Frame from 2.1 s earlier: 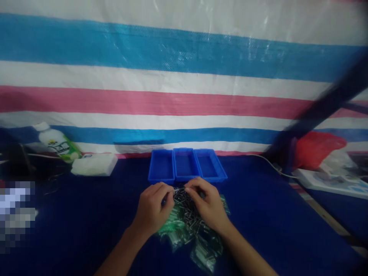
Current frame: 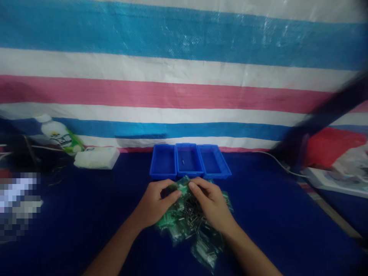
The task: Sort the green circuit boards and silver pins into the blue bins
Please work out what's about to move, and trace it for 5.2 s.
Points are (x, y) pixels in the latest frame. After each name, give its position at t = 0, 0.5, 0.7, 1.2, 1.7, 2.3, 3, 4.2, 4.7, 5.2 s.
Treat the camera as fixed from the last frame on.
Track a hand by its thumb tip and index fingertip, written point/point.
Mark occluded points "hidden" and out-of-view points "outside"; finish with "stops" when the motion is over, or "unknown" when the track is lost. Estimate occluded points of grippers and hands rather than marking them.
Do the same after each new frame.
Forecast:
bagged green circuit board: (181, 189) (183, 183) (182, 181) (185, 188) (184, 185) (178, 191) (177, 189) (165, 166) stops
bagged green circuit board: (166, 221) (166, 221) (166, 221) (166, 221) (166, 221) (166, 221) (166, 221) (166, 221) (161, 217) (181, 190)
left hand: (181, 191)/(179, 196) (180, 188)/(177, 196) (178, 185)/(178, 192) (181, 189)/(178, 196) (172, 182)/(176, 169) (173, 184)/(172, 177) (175, 188)/(174, 178) (135, 166)/(139, 166) (159, 172)/(159, 169) (180, 192)/(181, 178)
right hand: (189, 183)/(185, 190) (184, 189)/(190, 198) (185, 187)/(187, 197) (185, 195)/(184, 198) (185, 189)/(184, 187) (191, 189)/(183, 183) (183, 195)/(187, 203) (185, 192)/(183, 175) (166, 226)/(160, 220) (188, 186)/(184, 188)

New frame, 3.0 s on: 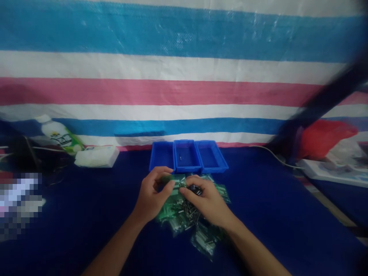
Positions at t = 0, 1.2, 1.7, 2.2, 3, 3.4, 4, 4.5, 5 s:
bagged green circuit board: (175, 183) (163, 162) stops
bagged green circuit board: (166, 212) (166, 212) (160, 209) (178, 182) (179, 178) (181, 177) (177, 181) (177, 190) (161, 157)
left hand: (173, 181)/(171, 173) (134, 162)/(138, 162) (157, 168)/(158, 165) (177, 185)/(179, 172) (177, 183)/(175, 189) (178, 181)/(178, 183) (170, 178)/(175, 170) (170, 180)/(176, 176) (129, 163)/(136, 158)
right hand: (180, 188)/(184, 195) (182, 185)/(180, 170) (165, 218)/(159, 213) (185, 179)/(181, 181) (181, 185)/(190, 193) (184, 181)/(193, 190) (192, 180)/(183, 174) (188, 185)/(184, 188) (183, 195)/(176, 170)

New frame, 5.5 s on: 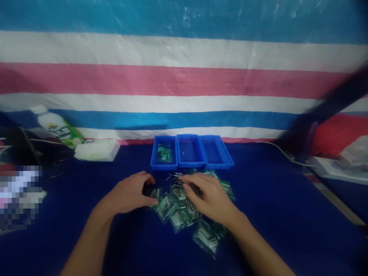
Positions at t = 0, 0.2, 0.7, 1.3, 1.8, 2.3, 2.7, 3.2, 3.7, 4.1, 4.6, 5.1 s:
bagged green circuit board: (156, 196) (154, 195) (169, 186) (180, 176) (179, 180) (178, 180) (179, 180) (163, 156) stops
bagged green circuit board: (179, 192) (179, 192) (179, 192) (179, 192) (179, 192) (179, 192) (179, 192) (179, 192) (179, 192) (169, 196) (170, 195) (175, 197)
left hand: (157, 198)/(155, 185) (154, 198)/(154, 191) (174, 191)/(172, 179) (176, 178)/(172, 184) (178, 184)/(177, 187) (178, 182)/(174, 189) (176, 180)/(180, 179) (136, 157)/(135, 153) (169, 190)/(166, 187) (175, 205)/(171, 191) (172, 203)/(173, 195) (174, 205)/(176, 193)
right hand: (186, 185)/(177, 180) (186, 185)/(178, 181) (176, 194)/(178, 197) (183, 181)/(184, 186) (183, 184)/(187, 192) (183, 182)/(184, 187) (188, 183)/(180, 175) (187, 189)/(182, 165) (182, 193)/(177, 185) (181, 204)/(177, 195) (181, 191)/(178, 194) (190, 178)/(184, 175)

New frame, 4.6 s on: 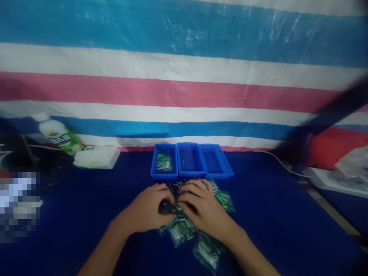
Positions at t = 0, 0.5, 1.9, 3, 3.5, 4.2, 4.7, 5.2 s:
bagged green circuit board: (171, 207) (175, 209) (183, 221) (180, 192) (183, 200) (182, 198) (183, 199) (183, 221)
left hand: (172, 214)/(173, 206) (174, 216)/(176, 203) (182, 219)/(180, 208) (176, 192)/(175, 193) (181, 204)/(180, 199) (181, 201)/(178, 201) (172, 191)/(179, 182) (158, 187)/(170, 182)
right hand: (181, 202)/(179, 205) (191, 188)/(185, 185) (189, 224)/(187, 214) (181, 197)/(180, 188) (185, 206)/(188, 207) (188, 201)/(188, 192) (194, 200)/(191, 190) (188, 205)/(188, 211)

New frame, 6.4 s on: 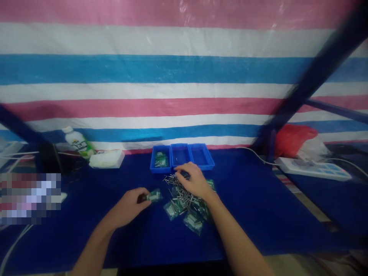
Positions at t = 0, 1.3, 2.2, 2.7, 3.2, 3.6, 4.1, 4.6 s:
bagged green circuit board: (154, 196) (170, 175) (170, 174) (172, 178) (169, 176) (169, 182) (161, 159) (161, 159)
left hand: (152, 200)/(150, 201) (168, 173)/(167, 182) (164, 173)/(168, 170) (158, 171)/(164, 166) (169, 176)/(167, 184) (152, 170)/(161, 174) (155, 165)/(155, 164) (157, 167)/(157, 166)
right hand: (176, 173)/(173, 171) (172, 175)/(178, 181) (181, 169)/(173, 171) (176, 174)/(178, 176) (171, 176)/(171, 176) (171, 178)/(171, 179) (166, 167)/(165, 161) (161, 208)/(160, 199)

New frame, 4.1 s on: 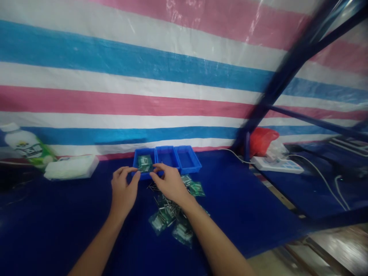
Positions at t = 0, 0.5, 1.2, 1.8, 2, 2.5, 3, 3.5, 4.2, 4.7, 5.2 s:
bagged green circuit board: (159, 222) (159, 222) (157, 225) (158, 228) (158, 228) (157, 225) (156, 189) (151, 180) (147, 179) (147, 186) (146, 183)
left hand: (138, 172)/(137, 171) (139, 174)/(139, 173) (136, 173)/(135, 172) (140, 175)/(140, 174) (139, 172)/(139, 173) (144, 174)/(144, 175) (155, 186)/(156, 190) (151, 179)/(151, 184) (150, 180)/(151, 181) (151, 190)/(149, 194) (152, 185)/(152, 187)
right hand: (151, 173)/(150, 166) (144, 224)/(143, 213) (152, 216)/(148, 222) (157, 223)/(157, 224) (157, 227)/(152, 221) (155, 222)/(154, 226) (155, 180)/(154, 180) (153, 181)/(154, 184) (152, 183)/(155, 187) (154, 188)/(157, 193) (154, 182)/(154, 182)

